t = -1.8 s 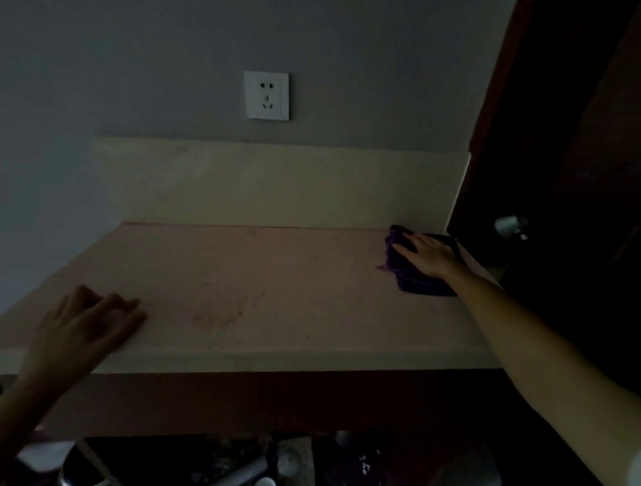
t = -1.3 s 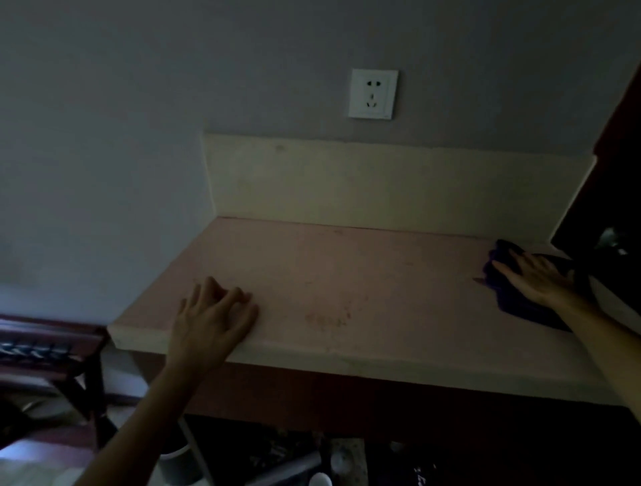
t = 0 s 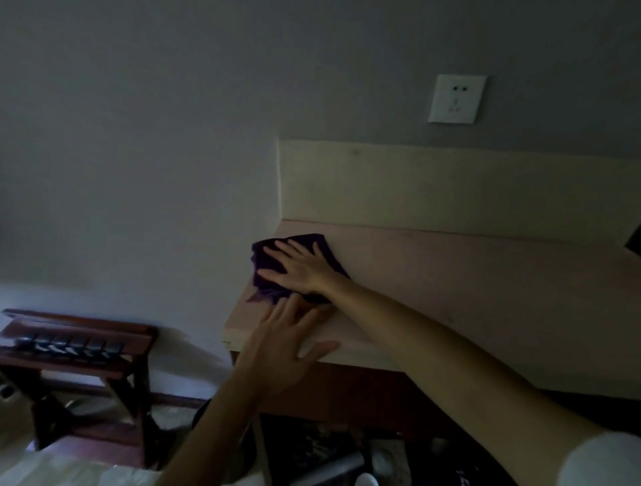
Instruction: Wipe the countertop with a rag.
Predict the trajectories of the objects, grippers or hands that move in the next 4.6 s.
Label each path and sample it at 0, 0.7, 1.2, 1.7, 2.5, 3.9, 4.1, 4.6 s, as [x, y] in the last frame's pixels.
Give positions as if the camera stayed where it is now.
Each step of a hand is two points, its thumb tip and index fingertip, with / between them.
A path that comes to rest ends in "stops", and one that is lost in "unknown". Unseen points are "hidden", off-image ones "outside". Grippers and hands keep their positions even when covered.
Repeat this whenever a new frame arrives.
purple rag: [296, 269] [626, 291] outside [404, 317] [398, 312] [318, 312] [276, 310] [475, 309]
left hand: [336, 340]/[332, 304] [339, 337]/[326, 311] [348, 334]/[320, 317] [295, 327]/[287, 284] [354, 332]/[344, 288] [295, 361]/[269, 284] [259, 358]/[232, 282] [446, 337]/[415, 286]
right hand: [261, 272]/[268, 249] [574, 275]/[569, 256] outside [357, 300]/[369, 269] [362, 301]/[365, 269] [271, 300]/[285, 269] [229, 304]/[239, 273] [428, 299]/[426, 268]

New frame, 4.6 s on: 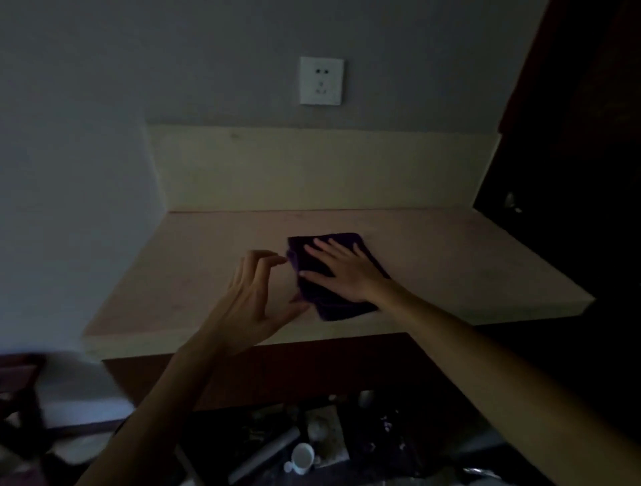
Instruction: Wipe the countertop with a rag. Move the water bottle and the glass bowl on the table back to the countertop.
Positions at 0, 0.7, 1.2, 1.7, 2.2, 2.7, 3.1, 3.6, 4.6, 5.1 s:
purple rag: [335, 276] [520, 273] [521, 267] stops
left hand: [307, 304]/[285, 263] [415, 299]/[406, 275] [344, 416]/[338, 399] outside unknown
right hand: [304, 273]/[308, 245] [501, 263]/[488, 243] [424, 436]/[413, 429] outside outside outside outside outside outside unknown

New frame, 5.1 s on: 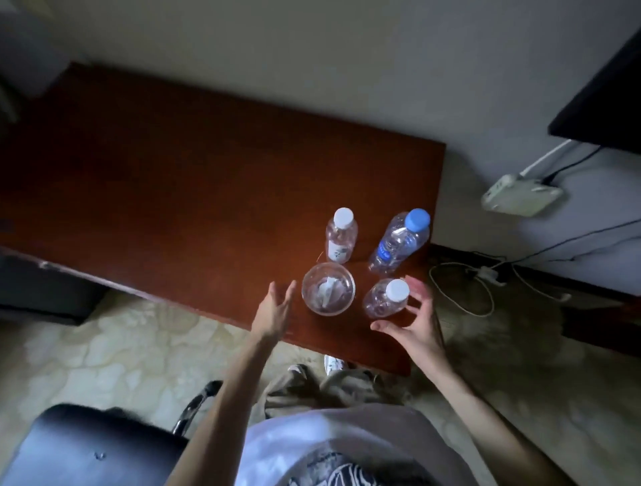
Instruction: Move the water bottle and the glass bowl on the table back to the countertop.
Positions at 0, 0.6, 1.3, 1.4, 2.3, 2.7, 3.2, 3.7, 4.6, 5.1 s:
clear glass bowl: [329, 289] [331, 292] [537, 455] [582, 485] outside outside outside hidden hidden hidden
white-capped water bottle: [386, 298] [403, 326] outside outside outside outside hidden hidden hidden hidden
left hand: [295, 279]/[291, 290] [321, 282]/[315, 288] [533, 428]/[539, 443] [588, 466]/[586, 478] outside outside outside unknown
right hand: [371, 327]/[404, 282] [375, 323]/[413, 313] outside outside outside outside unknown

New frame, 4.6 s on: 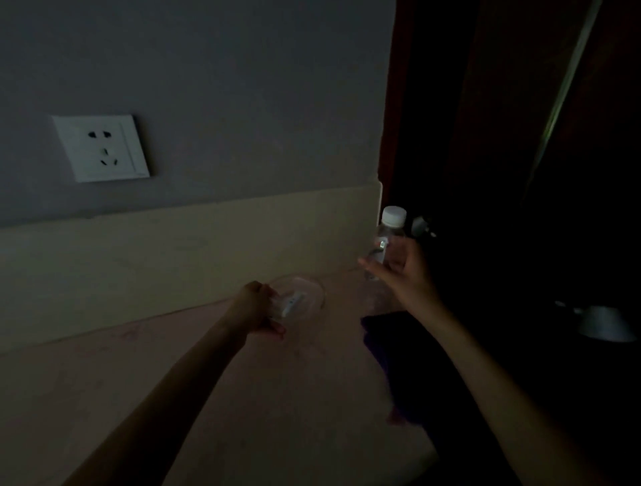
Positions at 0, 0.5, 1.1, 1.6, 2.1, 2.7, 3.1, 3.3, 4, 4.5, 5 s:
clear glass bowl: [294, 300] [310, 287] [289, 291] [272, 295] [282, 295] hidden hidden hidden hidden hidden hidden
white-capped water bottle: [384, 256] [373, 241] [373, 236] [370, 236] [381, 235] hidden hidden hidden hidden hidden hidden
left hand: [271, 291]/[276, 299] [325, 346]/[289, 323] unknown
right hand: [356, 261]/[383, 243] [357, 251]/[380, 232] [357, 246]/[384, 230] [359, 256]/[386, 239] [368, 247]/[395, 231] outside outside outside unknown

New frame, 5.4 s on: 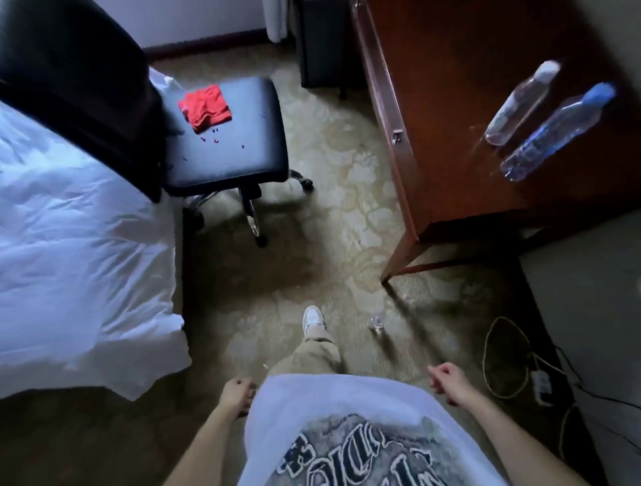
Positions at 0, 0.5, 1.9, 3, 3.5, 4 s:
white-capped water bottle with white label: [520, 104] [520, 104] [530, 251] outside hidden hidden
blue-capped water bottle: [556, 133] [556, 133] [466, 326] outside hidden hidden
left hand: [251, 390]/[253, 399] [343, 150]/[337, 159] [516, 256]/[533, 262] outside unknown
right hand: [430, 371]/[435, 380] [462, 205]/[489, 215] [481, 303]/[486, 337] outside unknown

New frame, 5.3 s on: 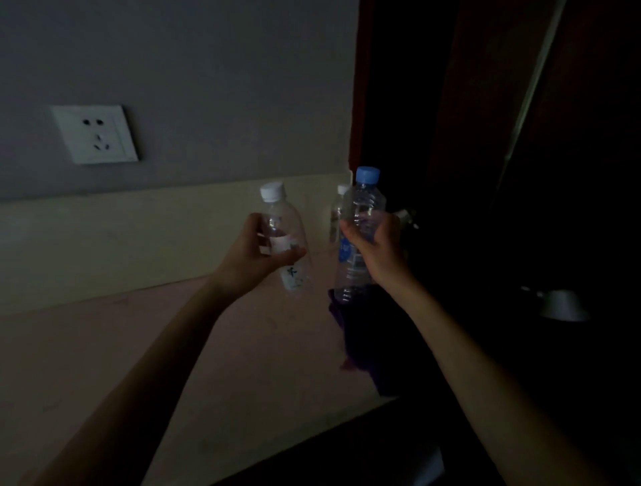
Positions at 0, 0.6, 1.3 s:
blue-capped water bottle: [358, 235] [314, 221] [316, 218]
left hand: [299, 251]/[276, 228] [288, 243]/[268, 224] [299, 234]/[270, 226]
right hand: [339, 223]/[359, 218] [299, 219]/[318, 204] [304, 222]/[329, 201]

